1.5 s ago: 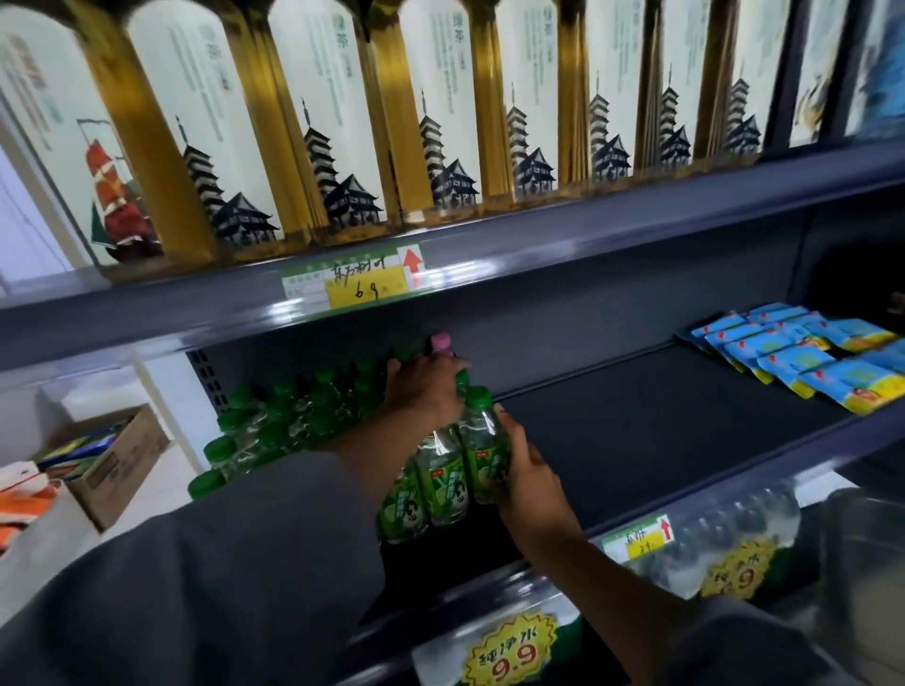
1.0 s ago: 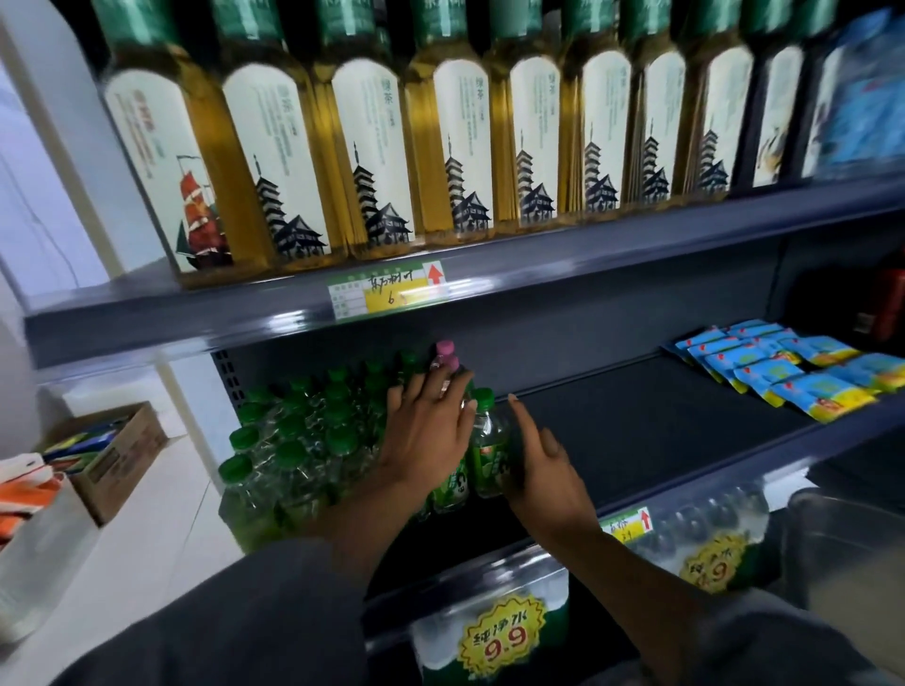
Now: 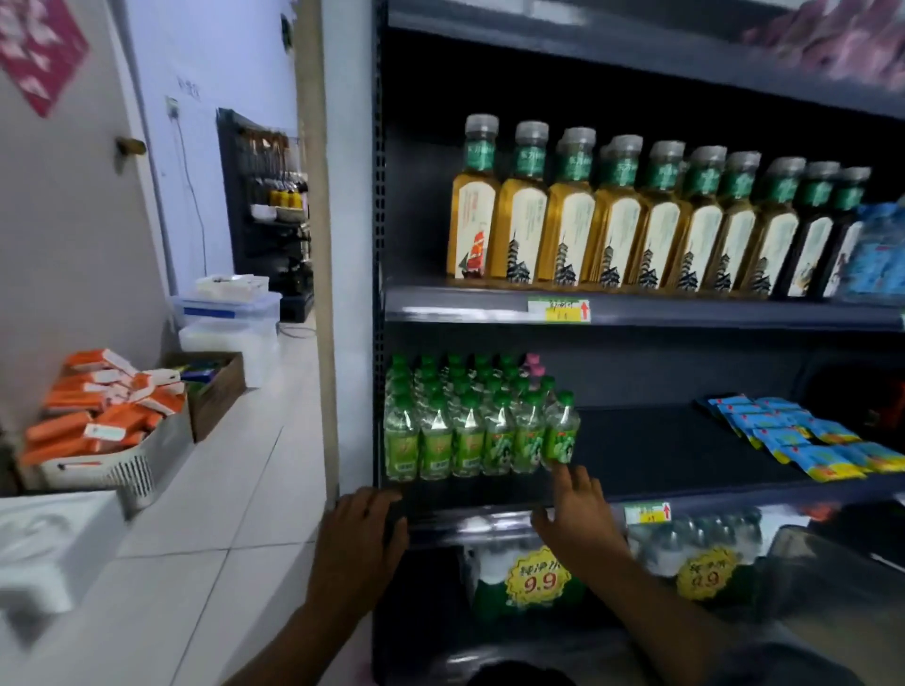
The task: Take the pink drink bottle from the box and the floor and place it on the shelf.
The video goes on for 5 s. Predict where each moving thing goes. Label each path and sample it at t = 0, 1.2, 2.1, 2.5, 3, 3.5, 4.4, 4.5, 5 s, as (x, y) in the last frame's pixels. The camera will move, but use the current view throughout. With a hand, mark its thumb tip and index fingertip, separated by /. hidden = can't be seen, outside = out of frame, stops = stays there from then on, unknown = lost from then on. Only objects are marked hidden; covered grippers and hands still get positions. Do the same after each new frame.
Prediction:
pink drink bottle: hidden outside outside outside outside outside (447, 601) (477, 576) (597, 470)
pink drink bottle: hidden outside outside outside outside outside (498, 637) (536, 618) (680, 495)
left hand: (401, 522)/(396, 507) outside/(330, 669) outside outside outside outside (480, 617)/(444, 562) (508, 600)/(473, 533) (620, 492)/(583, 415)
right hand: (537, 504)/(553, 459) outside/(371, 672) outside outside outside outside (466, 635)/(513, 570) (499, 602)/(547, 548) (619, 501)/(669, 460)

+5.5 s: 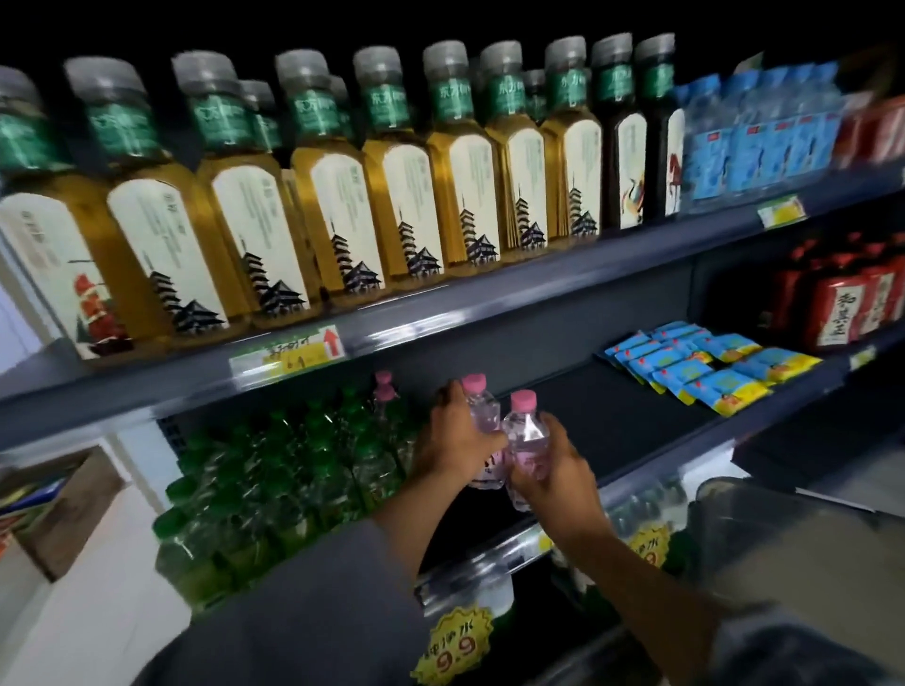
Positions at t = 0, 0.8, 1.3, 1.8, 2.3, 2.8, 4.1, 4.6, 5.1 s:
pink drink bottle: (484, 429) (434, 439) (425, 398) (416, 387) (413, 376) stops
pink drink bottle: (527, 446) (466, 432) (446, 431) (435, 418) (427, 407) (430, 410) (420, 404) stops
left hand: (515, 439)/(475, 390) (432, 403)/(417, 392) (432, 391)/(417, 384) (418, 384)/(412, 383) (401, 375)/(420, 360) (403, 378)/(418, 356) (194, 681)/(199, 638) outside outside
right hand: (504, 456)/(539, 411) (460, 451)/(473, 410) (442, 458)/(446, 416) (442, 446)/(437, 429) (430, 438)/(433, 413) (447, 440)/(441, 393) (236, 667)/(247, 627) outside outside

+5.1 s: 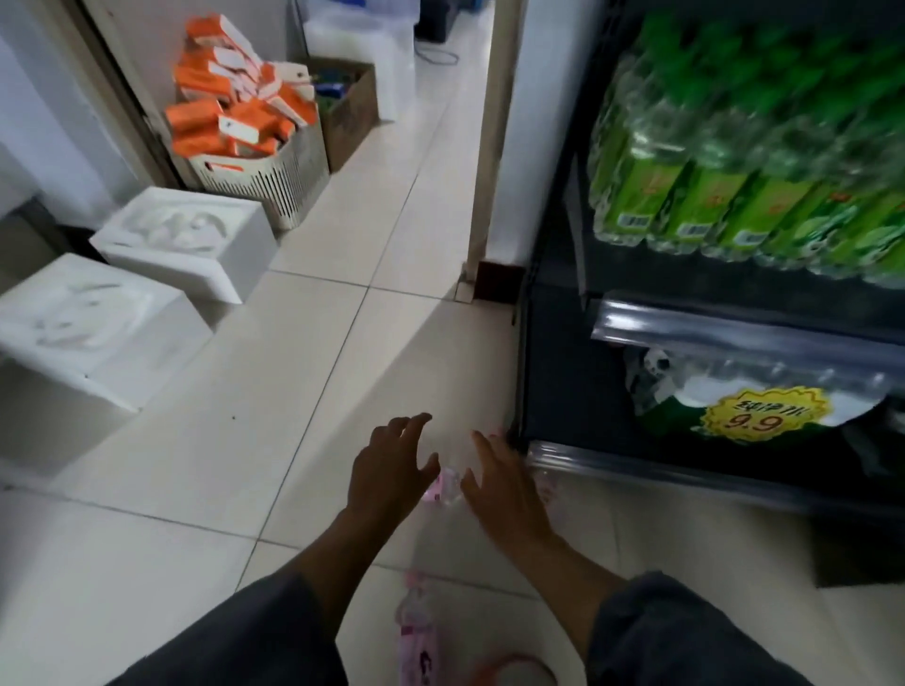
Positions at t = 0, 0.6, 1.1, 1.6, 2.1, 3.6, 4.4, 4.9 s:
pink drink bottle: (441, 488) (441, 488) (434, 488) (431, 468) (526, 455) outside outside outside
pink drink bottle: (494, 468) (494, 468) (488, 479) (479, 476) (563, 422) outside outside outside
left hand: (442, 453)/(429, 409) (442, 502)/(447, 452) (436, 508)/(436, 464) (448, 482)/(422, 438) (568, 439)/(504, 370) outside outside outside
right hand: (467, 470)/(476, 429) (481, 487)/(483, 453) (475, 501)/(469, 475) (460, 512)/(463, 474) (535, 483)/(548, 438) outside outside outside

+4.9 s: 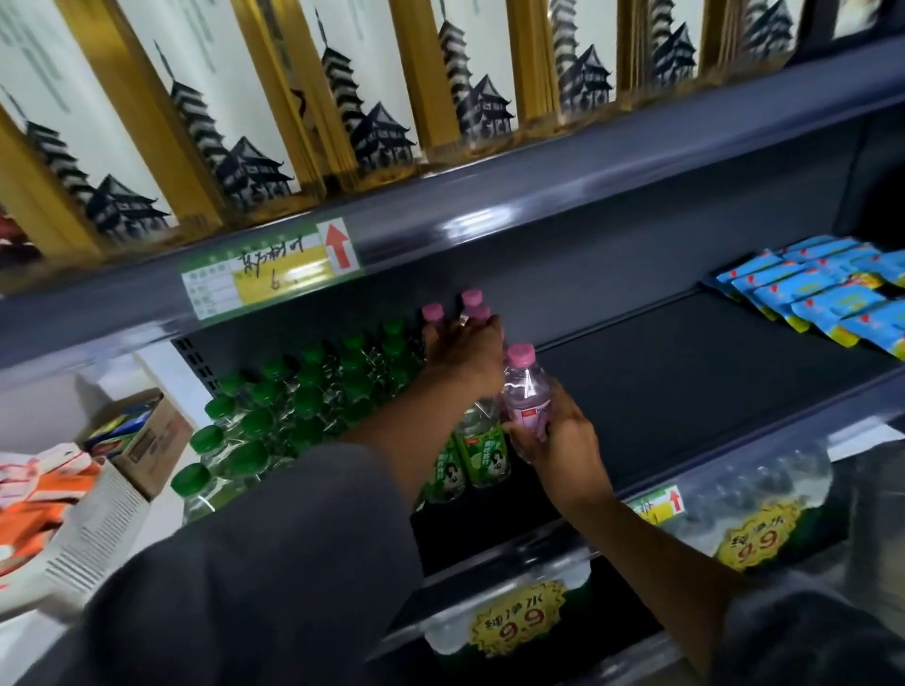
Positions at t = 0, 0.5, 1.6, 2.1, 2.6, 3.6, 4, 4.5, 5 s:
pink drink bottle: (498, 382) (495, 350) stops
left hand: (484, 375)/(497, 320) (487, 372)/(496, 318) outside outside outside outside outside outside outside
right hand: (499, 418)/(541, 379) (509, 447)/(546, 375) outside outside outside outside outside outside outside

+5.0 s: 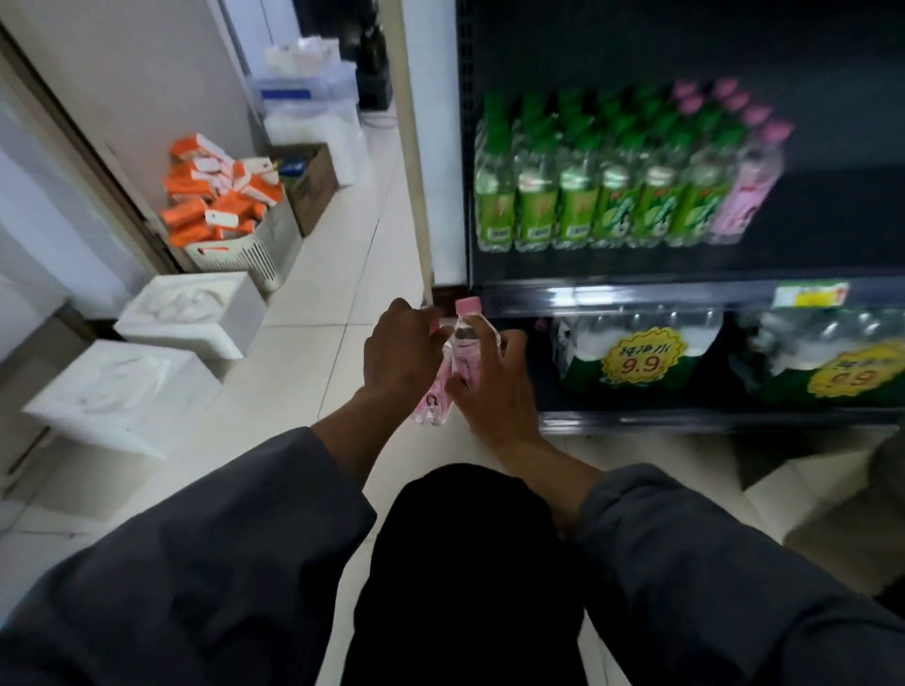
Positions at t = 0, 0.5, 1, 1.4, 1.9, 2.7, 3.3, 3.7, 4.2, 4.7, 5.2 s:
pink drink bottle: (436, 385) (653, 247) outside outside outside (838, 110) (832, 71) (824, 74) (825, 74) (837, 70) (855, 62)
pink drink bottle: (471, 349) (661, 209) outside outside outside (813, 167) (779, 142) (758, 146) stops
left hand: (444, 326)/(445, 316) (637, 166)/(610, 135) (873, 124)/(862, 72) outside (865, 119)/(873, 121) (791, 110)/(774, 119) (787, 93)/(767, 101) (768, 87)/(768, 84) (766, 100)/(765, 85) (771, 89)/(771, 83) (795, 72)/(803, 64)
right hand: (448, 371)/(470, 319) (604, 254)/(663, 160) (846, 217)/outside outside (859, 180)/outside (775, 199)/(827, 153) (756, 168)/(767, 146) (737, 184)/(789, 145) (725, 188)/(749, 141) (726, 176)/(766, 134) (728, 181)/(753, 154)

